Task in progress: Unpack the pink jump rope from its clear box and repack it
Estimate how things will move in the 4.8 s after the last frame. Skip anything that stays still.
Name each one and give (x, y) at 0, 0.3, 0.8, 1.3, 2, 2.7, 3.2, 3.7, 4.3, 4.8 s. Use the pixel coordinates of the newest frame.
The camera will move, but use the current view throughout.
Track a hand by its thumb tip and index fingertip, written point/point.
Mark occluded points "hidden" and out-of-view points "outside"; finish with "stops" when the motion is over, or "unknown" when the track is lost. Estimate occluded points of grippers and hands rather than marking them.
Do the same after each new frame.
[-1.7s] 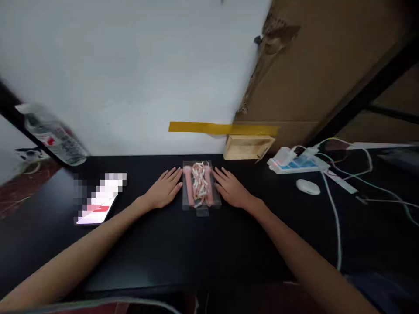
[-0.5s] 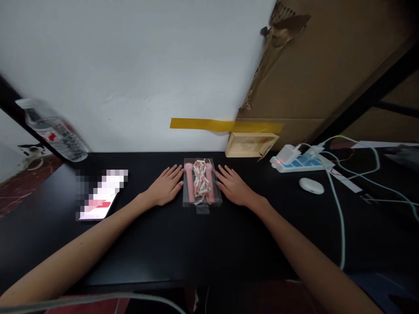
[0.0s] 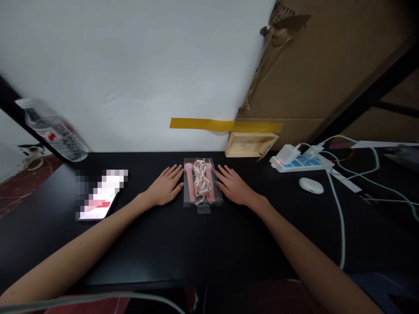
clear plastic box: (202, 181) (202, 181) (202, 181) (202, 181) (192, 183) (187, 175) (187, 176) (186, 177) (187, 177) (189, 178)
pink jump rope: (201, 181) (201, 181) (201, 181) (201, 181) (193, 182) (190, 176) (190, 178) (190, 178) (190, 178) (194, 179)
right hand: (216, 183)/(212, 170) (217, 182)/(212, 170) (217, 182)/(212, 170) (216, 182)/(211, 170) (209, 186)/(216, 159) (209, 188)/(203, 177) (206, 196)/(208, 169) (214, 189)/(211, 168) (210, 182)/(204, 180) (213, 181)/(209, 183)

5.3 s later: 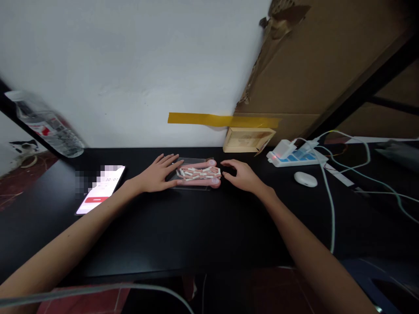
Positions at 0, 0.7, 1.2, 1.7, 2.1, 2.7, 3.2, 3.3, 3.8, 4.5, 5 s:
clear plastic box: (187, 173) (188, 172) (187, 173) (188, 173) (187, 173) (187, 173) (187, 172) (186, 171) (181, 169) (175, 158) (183, 153)
pink jump rope: (198, 174) (197, 173) (195, 173) (199, 173) (205, 173) (205, 175) (214, 173) (217, 173) (216, 173) (222, 170) (215, 175)
left hand: (180, 182)/(184, 161) (179, 181)/(182, 160) (178, 181)/(182, 161) (179, 181)/(182, 160) (179, 181)/(181, 160) (179, 183)/(183, 161) (181, 186)/(181, 159) (181, 185)/(180, 159) (185, 183)/(187, 167) (172, 165)/(167, 149) (168, 160)/(169, 155)
right hand: (222, 172)/(217, 165) (215, 184)/(211, 162) (211, 187)/(205, 166) (215, 182)/(207, 166) (223, 182)/(213, 167) (214, 189)/(205, 166) (223, 184)/(214, 166) (226, 185)/(216, 166) (218, 185)/(211, 163) (224, 181)/(216, 162) (220, 186)/(211, 167)

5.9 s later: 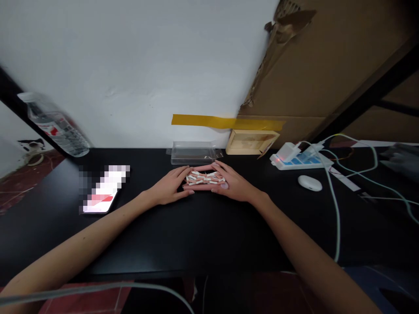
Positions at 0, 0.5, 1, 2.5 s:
left hand: (192, 192)/(193, 169) (193, 191)/(192, 169) (191, 191)/(193, 171) (203, 192)/(199, 169)
right hand: (212, 189)/(210, 163) (206, 193)/(205, 163) (206, 195)/(209, 162) (204, 192)/(202, 167)

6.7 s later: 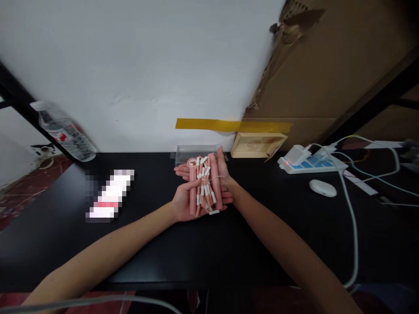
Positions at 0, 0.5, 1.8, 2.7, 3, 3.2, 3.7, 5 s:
clear plastic box: (197, 154) (197, 154) (197, 154) (197, 154) (197, 154) (197, 154) (189, 164) (185, 178)
pink jump rope: (205, 184) (205, 184) (201, 178) (205, 187) (203, 189) (204, 188) (224, 185) (227, 180)
left hand: (202, 179)/(226, 186) (201, 177)/(227, 186) (193, 185)/(197, 174) (200, 188)/(201, 174) (205, 191)/(206, 174) (198, 180)/(200, 165) (182, 164)/(180, 155) (187, 192)/(188, 162)

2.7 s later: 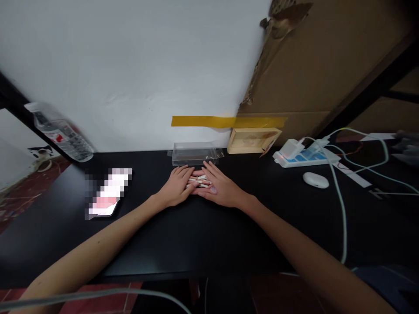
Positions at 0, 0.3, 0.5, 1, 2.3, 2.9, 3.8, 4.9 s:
clear plastic box: (194, 154) (194, 154) (194, 154) (186, 161) (181, 174) (184, 174) (188, 173) (191, 175)
pink jump rope: (201, 182) (200, 184) (200, 184) (219, 180) (223, 175) (217, 175) (206, 175) (201, 176)
left hand: (196, 183)/(198, 170) (201, 186)/(202, 170) (194, 176)/(196, 161) (179, 161)/(177, 152) (184, 188)/(184, 159) (194, 184)/(187, 158) (187, 188)/(185, 158) (189, 189)/(189, 160)
right hand: (199, 193)/(199, 168) (199, 198)/(198, 172) (198, 198)/(196, 175) (222, 192)/(214, 170) (227, 186)/(222, 164) (222, 186)/(218, 165) (224, 188)/(218, 162) (220, 190)/(215, 165)

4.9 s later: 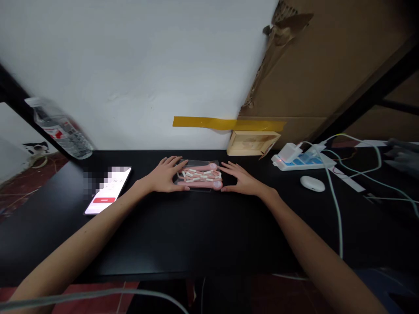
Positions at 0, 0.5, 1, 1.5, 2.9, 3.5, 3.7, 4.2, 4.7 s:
left hand: (189, 190)/(189, 161) (190, 193)/(191, 163) (196, 195)/(194, 165) (196, 195)/(193, 165) (195, 190)/(193, 164) (195, 187)/(193, 162) (195, 189)/(193, 164) (195, 187)/(192, 163) (195, 177)/(197, 170)
right hand: (219, 191)/(215, 166) (217, 190)/(212, 168) (212, 191)/(210, 170) (220, 178)/(214, 170) (215, 182)/(209, 171) (216, 175)/(209, 170) (211, 184)/(207, 166) (209, 185)/(207, 166) (215, 174)/(214, 163)

